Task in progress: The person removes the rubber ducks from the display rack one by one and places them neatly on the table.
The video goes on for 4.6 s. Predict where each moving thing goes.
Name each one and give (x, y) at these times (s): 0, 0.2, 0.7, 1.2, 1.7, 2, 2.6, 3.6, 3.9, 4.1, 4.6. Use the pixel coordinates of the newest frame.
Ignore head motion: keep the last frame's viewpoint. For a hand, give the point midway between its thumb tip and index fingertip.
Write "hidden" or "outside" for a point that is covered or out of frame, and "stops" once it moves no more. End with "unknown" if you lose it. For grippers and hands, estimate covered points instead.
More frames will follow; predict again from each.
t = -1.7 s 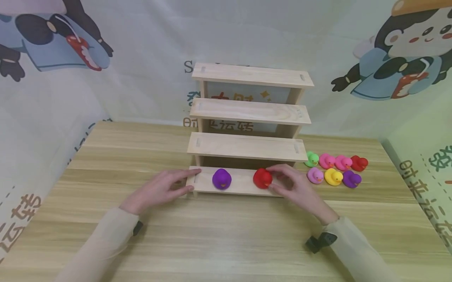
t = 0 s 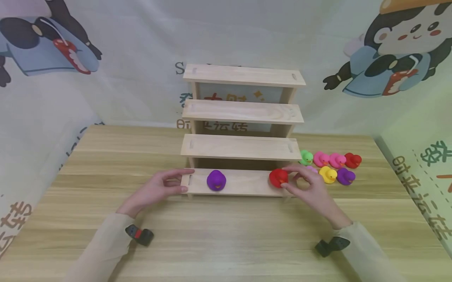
red rubber duck: (279, 179) (285, 178) (300, 176) (318, 176) (338, 177) (352, 178) (369, 179) (363, 179) stops
right hand: (273, 175) (280, 176) (295, 175) (311, 175) (330, 176) (342, 177) (358, 176) (354, 177) (351, 174) (349, 173) (353, 168)

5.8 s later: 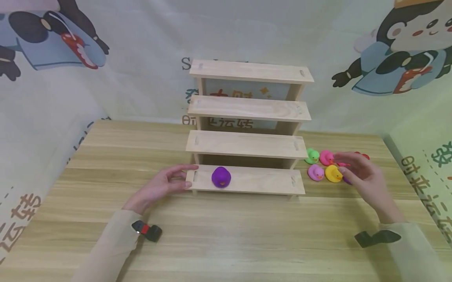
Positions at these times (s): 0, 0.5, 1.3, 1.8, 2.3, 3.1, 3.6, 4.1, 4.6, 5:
purple rubber duck: (221, 177) (221, 177) (221, 177) (221, 177) (221, 177) (221, 177) (221, 177) (224, 177) (242, 175) (257, 174)
right hand: (325, 161) (296, 166) (243, 173) (225, 175) (216, 175) (215, 176) (216, 176) (218, 176) (236, 172) (250, 171)

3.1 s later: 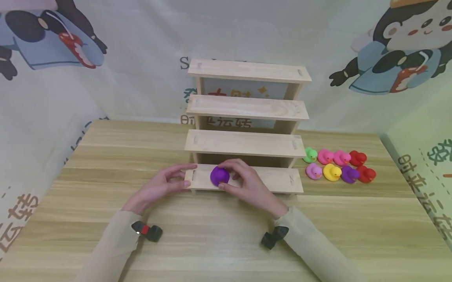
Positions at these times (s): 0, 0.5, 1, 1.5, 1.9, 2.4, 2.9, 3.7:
purple rubber duck: (220, 176) (220, 177) (222, 176) (241, 174) (255, 173) (277, 175) (299, 179) (319, 184)
right hand: (214, 175) (214, 175) (217, 175) (234, 171) (249, 169) (269, 172) (290, 175) (310, 182)

